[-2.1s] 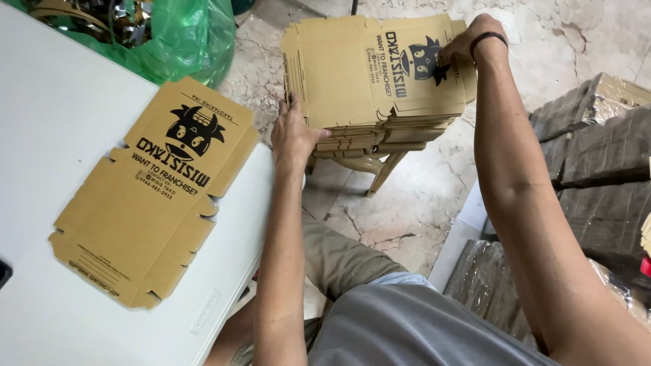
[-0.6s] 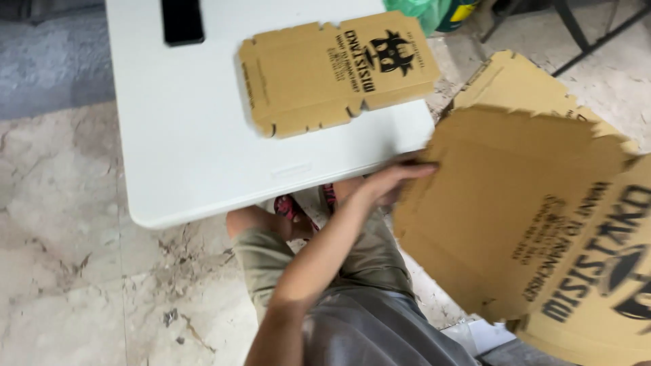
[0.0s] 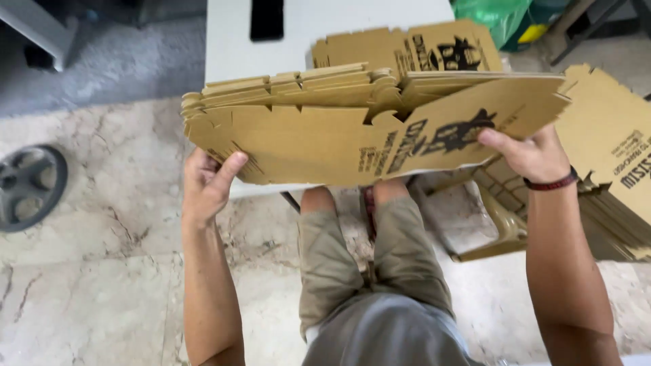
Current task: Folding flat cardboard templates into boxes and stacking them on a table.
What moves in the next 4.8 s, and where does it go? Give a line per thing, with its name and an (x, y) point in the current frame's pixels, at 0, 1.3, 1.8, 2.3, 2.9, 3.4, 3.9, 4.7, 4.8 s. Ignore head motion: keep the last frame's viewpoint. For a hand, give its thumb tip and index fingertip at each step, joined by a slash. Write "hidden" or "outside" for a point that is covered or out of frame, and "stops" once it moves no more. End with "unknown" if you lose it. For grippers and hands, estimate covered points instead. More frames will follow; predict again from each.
bundle of printed cardboard templates: (371, 127) (362, 107) (372, 228) (338, 250) (343, 264) (356, 273) (343, 293) (331, 296) (335, 296)
left hand: (244, 158)/(230, 151) (271, 126)/(256, 107) (282, 241)/(257, 230) (280, 257)/(281, 248) (273, 272)/(270, 261) (279, 247)/(259, 227) (311, 234)/(319, 263) (301, 233)/(307, 262) (295, 232)/(307, 257)
right hand: (480, 133)/(485, 109) (465, 87)/(482, 53) (457, 231)/(464, 205) unknown

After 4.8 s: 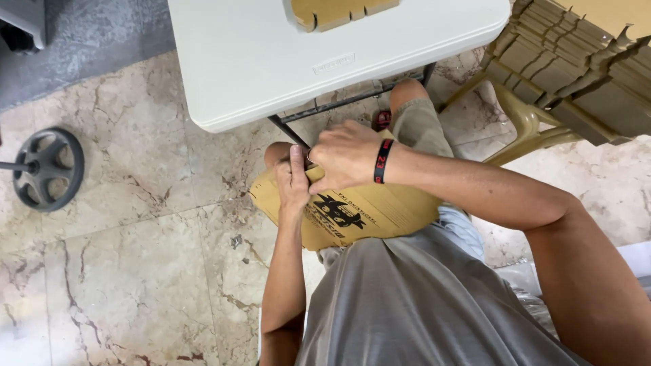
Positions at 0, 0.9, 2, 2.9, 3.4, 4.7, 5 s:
bundle of printed cardboard templates: (344, 205) (334, 208) (333, 204) (333, 200) stops
left hand: (294, 149)/(312, 175) (286, 168)/(301, 192) (287, 166)/(303, 192) (289, 164)/(302, 190) stops
right hand: (309, 191)/(332, 169) (391, 205)/(383, 201) (385, 207)/(368, 183) (381, 188)/(357, 174) (379, 198)/(360, 174) (375, 194)/(357, 167) (375, 185)/(350, 171)

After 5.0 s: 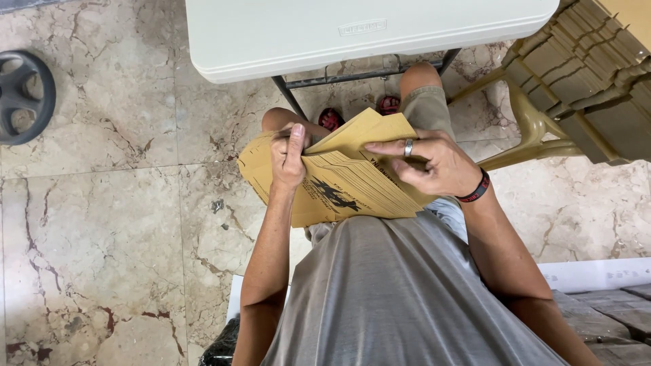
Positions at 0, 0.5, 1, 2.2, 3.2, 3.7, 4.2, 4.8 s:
left hand: (298, 128)/(302, 161) (298, 128)/(302, 161) (299, 129)/(302, 161) (300, 127)/(305, 160) (302, 129)/(305, 162) (306, 131)/(301, 162) (306, 127)/(301, 160) (341, 112)/(334, 124)
right hand: (390, 167)/(366, 147) (380, 184)/(369, 144) (385, 159)/(363, 148) (365, 186)/(352, 147) (366, 157)/(349, 150) (363, 185)/(351, 148) (360, 157)/(351, 141) (367, 160)/(372, 158)

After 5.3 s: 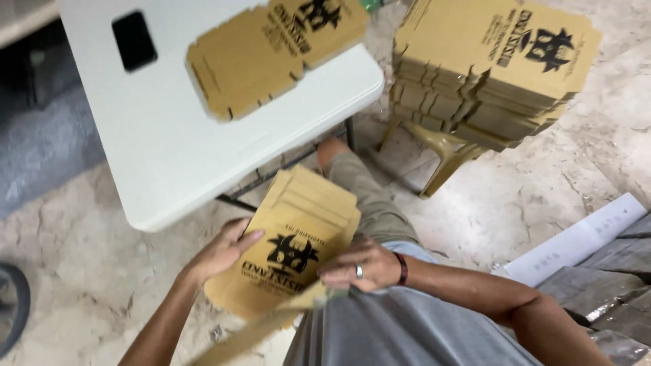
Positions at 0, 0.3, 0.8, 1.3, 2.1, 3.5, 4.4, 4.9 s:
bundle of printed cardboard templates: (283, 254) (277, 264) (280, 272) (289, 265) (295, 253) (310, 228) (320, 232) (281, 115)
thin bunch of printed cardboard templates: (264, 327) (293, 324) (422, 51) (493, 45) (496, 38) stops
left hand: (255, 234)/(255, 225) (247, 244)/(230, 231) (258, 248)/(248, 235) (266, 262)/(257, 251) (346, 225)/(334, 225) (255, 277)/(241, 262) (258, 276)/(221, 262) (205, 177)/(179, 153)
right hand: (349, 277)/(323, 277) (335, 282)/(323, 281) (551, 70)/(563, 90) (579, 45)/(592, 44) (379, 214)/(387, 175) (381, 202)/(378, 186) (398, 196)/(397, 177) (393, 69)/(387, 49)

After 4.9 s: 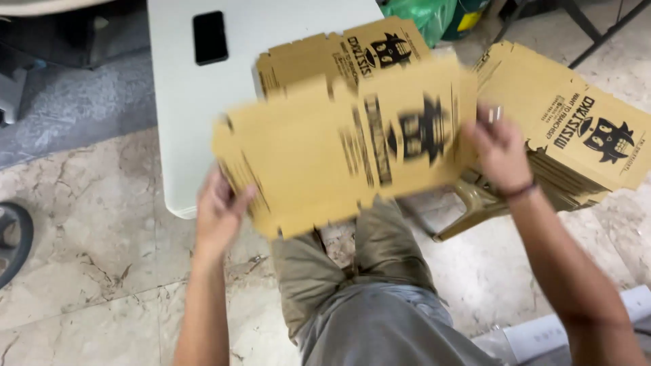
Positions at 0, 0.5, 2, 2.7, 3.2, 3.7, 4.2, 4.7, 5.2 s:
bundle of printed cardboard templates: (346, 147) (340, 63) (340, 72) stops
bundle of printed cardboard templates: hidden hidden hidden (546, 112) (546, 104) (548, 105) (571, 100) (556, 149) (330, 218)
left hand: (260, 188)/(240, 159) (269, 73)/(265, 56) (306, 129)/(252, 80) (501, 178)/(477, 165) (529, 123)/(520, 129) (523, 123)/(525, 126) (506, 138)/(503, 138) (482, 175)/(479, 156) (304, 223)/(305, 218)
right hand: (461, 130)/(459, 110) (422, 25)/(425, 17) (427, 36)/(452, 41) (534, 75)/(555, 63) (533, 76)/(558, 65) (532, 75)/(557, 68) (572, 52)/(590, 47) (626, 171)/(649, 137) (502, 230)/(497, 227)

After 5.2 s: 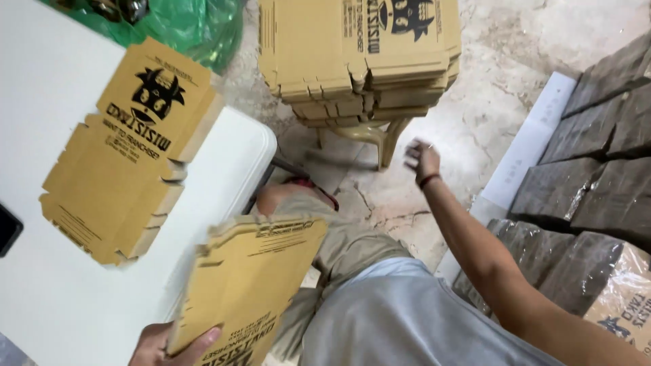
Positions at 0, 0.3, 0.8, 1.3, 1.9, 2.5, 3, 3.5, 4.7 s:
bundle of printed cardboard templates: (244, 300) (269, 304) (261, 305) (267, 294) (271, 300) (271, 314) (275, 308) (275, 296) (301, 295)
tall stack of cardboard templates: (358, 53) (358, 53) (374, 69) (379, 84) (382, 105) stops
tan plastic stool: (374, 137) (378, 144) (374, 160) (371, 171) stops
left hand: (217, 337)/(219, 323) (252, 329)/(258, 323) (240, 337)/(247, 331) (251, 312)/(252, 314) (263, 330)/(247, 305) outside outside (248, 351)/(228, 345) (278, 345)/(284, 328)
right hand: (411, 146)/(407, 145) (426, 115)/(410, 120) (425, 141)/(410, 147) (422, 167)/(411, 166) (316, 251)/(302, 211) (305, 258)/(301, 236) (316, 248)/(305, 223) (310, 265)/(307, 250) (232, 284)/(244, 262)

